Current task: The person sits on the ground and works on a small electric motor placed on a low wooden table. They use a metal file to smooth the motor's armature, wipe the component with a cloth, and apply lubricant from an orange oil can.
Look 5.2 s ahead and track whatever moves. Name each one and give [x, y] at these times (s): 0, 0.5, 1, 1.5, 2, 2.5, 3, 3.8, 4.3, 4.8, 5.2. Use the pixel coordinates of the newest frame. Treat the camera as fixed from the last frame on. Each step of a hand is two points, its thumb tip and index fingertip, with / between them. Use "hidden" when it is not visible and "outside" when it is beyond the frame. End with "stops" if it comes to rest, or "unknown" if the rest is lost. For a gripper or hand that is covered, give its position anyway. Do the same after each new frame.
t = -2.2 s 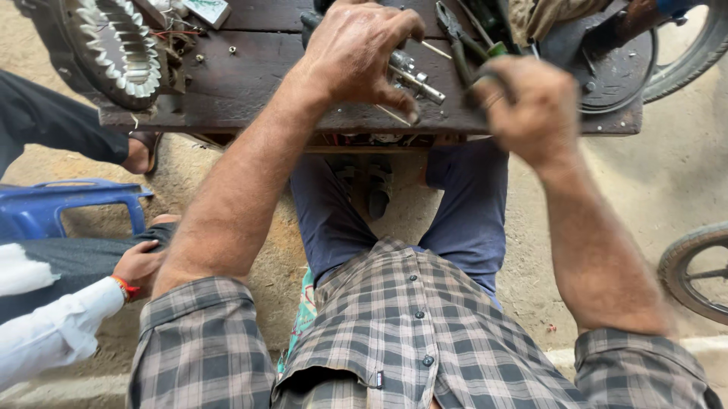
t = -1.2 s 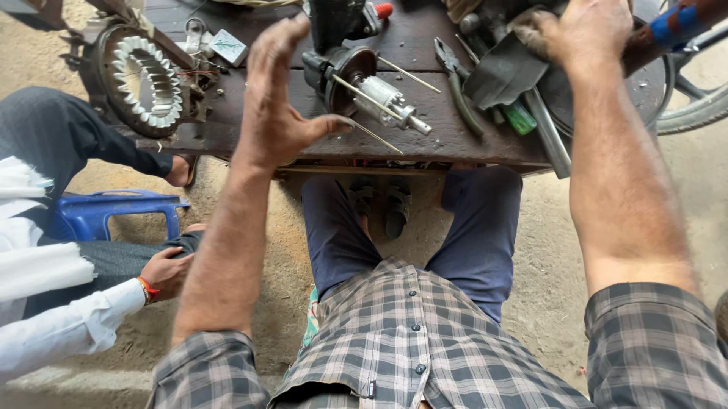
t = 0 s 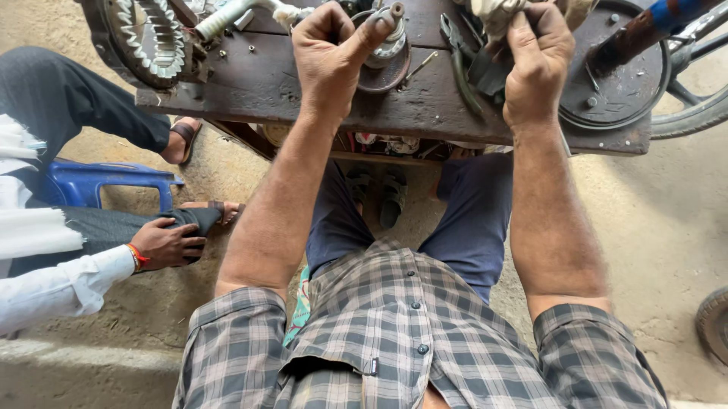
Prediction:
motor assembly with armature and bent pipe: [375, 51] [369, 47] [369, 47] [369, 47] [369, 47] [369, 47] [369, 47] [377, 41] [375, 36] [386, 42] [383, 46]
dirty beige cloth: [523, 11] [536, 14] [548, 16] stops
dark flat abrasive piece (file): [489, 70] [489, 70] [491, 60] [475, 61] [469, 63] [471, 57] [454, 83] [359, 87] [368, 80] [357, 81] [387, 84]
left hand: [373, 28]/[348, 50] [336, 69]/[320, 43] [359, 114]/[336, 87] [391, 121]/[400, 56] [361, 113]/[370, 77] [266, 184]/[288, 102] [349, 125]/[308, 73] [376, 103]/[344, 38] [389, 82]/[345, 12] [374, 59]/[361, 13] [398, 79]/[360, 12]

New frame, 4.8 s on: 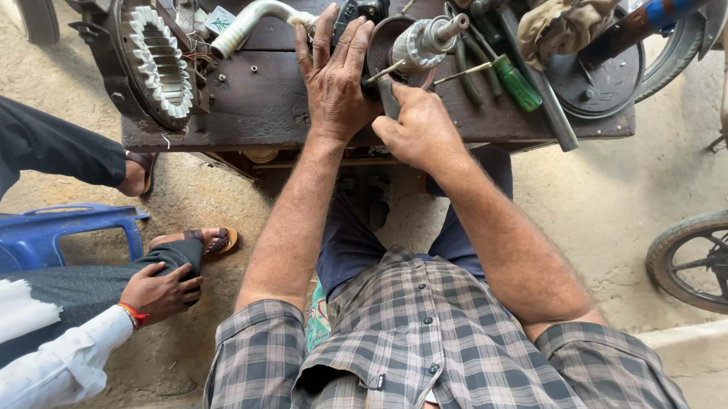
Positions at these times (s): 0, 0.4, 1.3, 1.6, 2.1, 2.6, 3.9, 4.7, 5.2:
motor assembly with armature and bent pipe: [397, 51] [395, 56] [393, 56] [390, 60] [397, 56] [383, 63] [383, 65] [391, 61] [388, 61]
dark flat abrasive piece (file): [389, 98] [419, 99] [417, 97] [425, 100] [505, 95] [404, 100] [403, 101] [418, 87] [426, 67]
left hand: [380, 69]/[368, 23] [407, 87]/[368, 22] [401, 87]/[366, 23] [405, 89]/[367, 23] [410, 85]/[360, 36] [406, 100]/[344, 21] [409, 119]/[333, 43] [416, 96]/[340, 47] [415, 93]/[335, 45]
right hand: [387, 121]/[385, 99] [430, 119]/[416, 85] [427, 120]/[398, 89] [432, 116]/[405, 86] [519, 103]/[478, 88] [434, 108]/[399, 97] [443, 98]/[397, 97] [444, 96]/[416, 84] [437, 71]/[420, 63]

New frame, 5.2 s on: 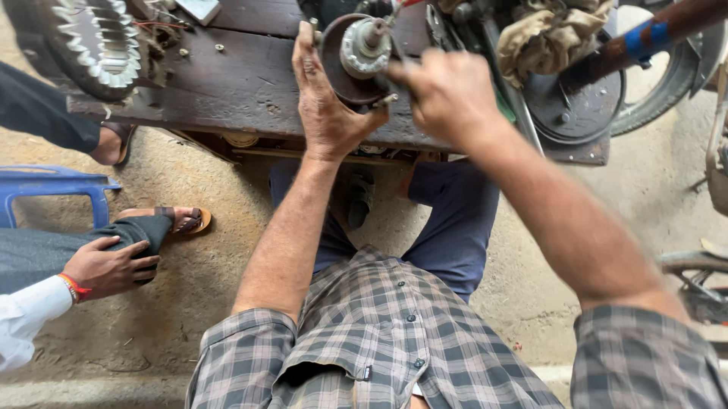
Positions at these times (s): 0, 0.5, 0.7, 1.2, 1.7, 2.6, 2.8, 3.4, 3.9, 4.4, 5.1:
motor assembly with armature and bent pipe: [356, 57] [355, 53] [356, 54] [355, 52] [364, 62] [367, 60] [367, 60] [367, 60] [365, 60] [368, 63] [371, 58]
dirty beige cloth: [551, 39] [551, 39] [551, 39] [551, 39] [539, 27] [491, 82] [494, 89] [494, 95] [481, 50] [463, 75] [453, 76]
dark flat abrasive piece (file): [398, 68] [401, 50] [410, 54] [429, 103] [421, 29] [421, 29] [421, 29] [421, 29] hidden hidden hidden
left hand: [388, 94]/[303, 33] [385, 97]/[303, 29] [387, 98]/[304, 33] [385, 103]/[300, 33] [385, 125]/[310, 50] [443, 158]/[412, 98] [461, 115]/[439, 67] [431, 151]/[428, 132] [395, 119]/[327, 30] [401, 114]/[335, 38] [394, 115]/[337, 32]
right hand: [410, 74]/[394, 64] [420, 41]/[394, 37] [423, 64]/[387, 29] [426, 115]/[406, 75] [507, 10]/outside [441, 167]/[448, 159] [490, 134]/[506, 121] [479, 128]/[484, 119] [404, 47]/[395, 36] [409, 95]/[388, 87] [425, 154]/[371, 80]

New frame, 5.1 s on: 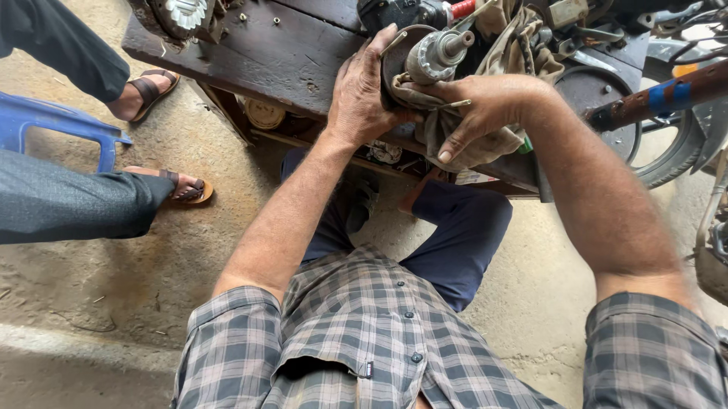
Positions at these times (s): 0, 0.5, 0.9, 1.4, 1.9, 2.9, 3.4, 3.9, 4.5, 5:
motor assembly with armature and bent pipe: [415, 61] [417, 64] [415, 66] [421, 65] [419, 67] [419, 65] [420, 69] [420, 72] stops
dirty beige cloth: [489, 91] [516, 57] [527, 54] [508, 21] [529, 80] [490, 88] [500, 99] [504, 106] [512, 114] [508, 110]
left hand: [422, 121]/[389, 30] [433, 125]/[390, 33] [428, 128]/[386, 35] [429, 127]/[396, 39] [429, 118]/[389, 46] [384, 78]/[415, 3] [398, 86]/[407, 10] [390, 86]/[405, 12] [378, 90]/[405, 13] [389, 94]/[404, 13]
right hand: [446, 162]/[409, 83] [488, 115]/[457, 84] [475, 87]/[471, 72] [478, 83]/[457, 29] [506, 119]/[515, 78] [391, 128]/[410, 71] [416, 149]/[407, 83] [423, 143]/[406, 81] [489, 119]/[516, 115] [446, 125]/[454, 109]

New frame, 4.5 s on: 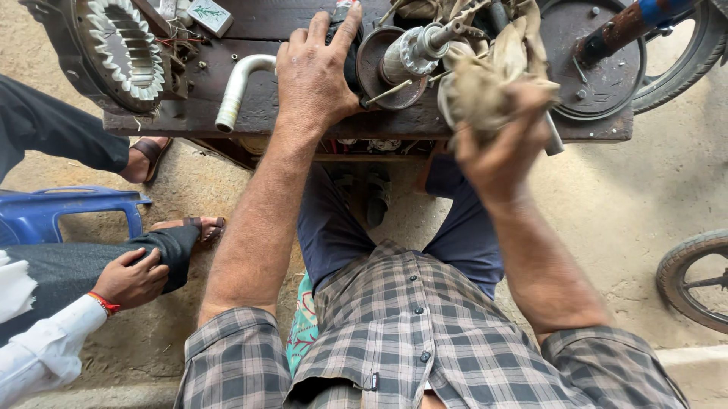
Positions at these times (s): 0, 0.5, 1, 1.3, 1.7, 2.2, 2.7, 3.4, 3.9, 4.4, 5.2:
motor assembly with armature and bent pipe: [387, 66] [386, 65] [389, 65] [389, 66] [387, 67] [384, 69] [383, 65] [387, 68] [405, 65] stops
dirty beige cloth: [491, 77] [489, 69] [481, 92] [489, 79] [486, 69] [480, 47] [484, 2] [518, 8] [475, 40] [469, 45] [467, 42]
left hand: [353, 90]/[355, 6] [365, 90]/[354, 7] [353, 90]/[357, 4] [349, 90]/[358, 3] [356, 90]/[357, 6] [367, 97]/[355, 8] [351, 94]/[350, 10] [392, 130]/outside [444, 65]/outside [421, 53]/[411, 7] [412, 38]/[387, 17]
right hand: [468, 90]/[495, 78] [431, 103]/[434, 84] [464, 108]/[452, 67] [488, 61]/[471, 56] [445, 93]/[426, 87] [451, 61]/[439, 33] outside outside [451, 92]/[472, 60] [411, 116]/[431, 59] [419, 143]/[430, 66]

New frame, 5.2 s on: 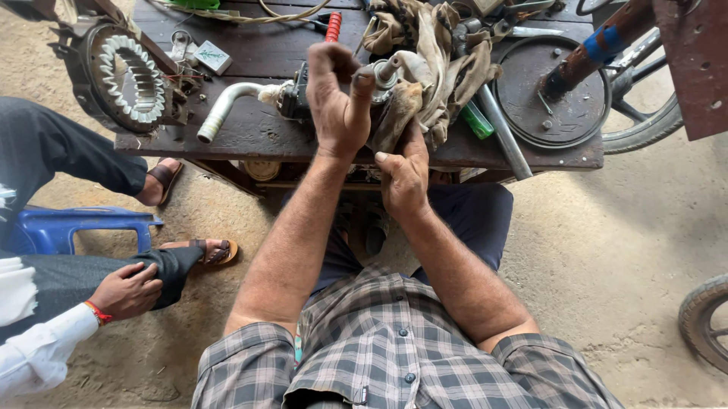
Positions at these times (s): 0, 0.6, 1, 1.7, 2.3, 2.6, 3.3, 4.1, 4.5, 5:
dirty beige cloth: [430, 77] [435, 59] [435, 65] [498, 47] stops
orange oil can: hidden hidden hidden outside outside outside [483, 59] [413, 177] [411, 179] [406, 178]
left hand: [367, 72]/[354, 57] [390, 109]/[388, 45] [390, 104]/[372, 52] [395, 106]/[384, 43] [397, 111]/[387, 55] [394, 109]/[386, 56] [394, 107]/[383, 53] [402, 106]/[389, 46] [407, 108]/[387, 59] [405, 107]/[382, 58]
right hand: [386, 164]/[397, 98] [417, 87]/[413, 69] [415, 108]/[398, 83] outside outside outside [516, 105]/[524, 80] [462, 204]/[446, 197] [448, 214]/[437, 204] [436, 222]/[426, 204]

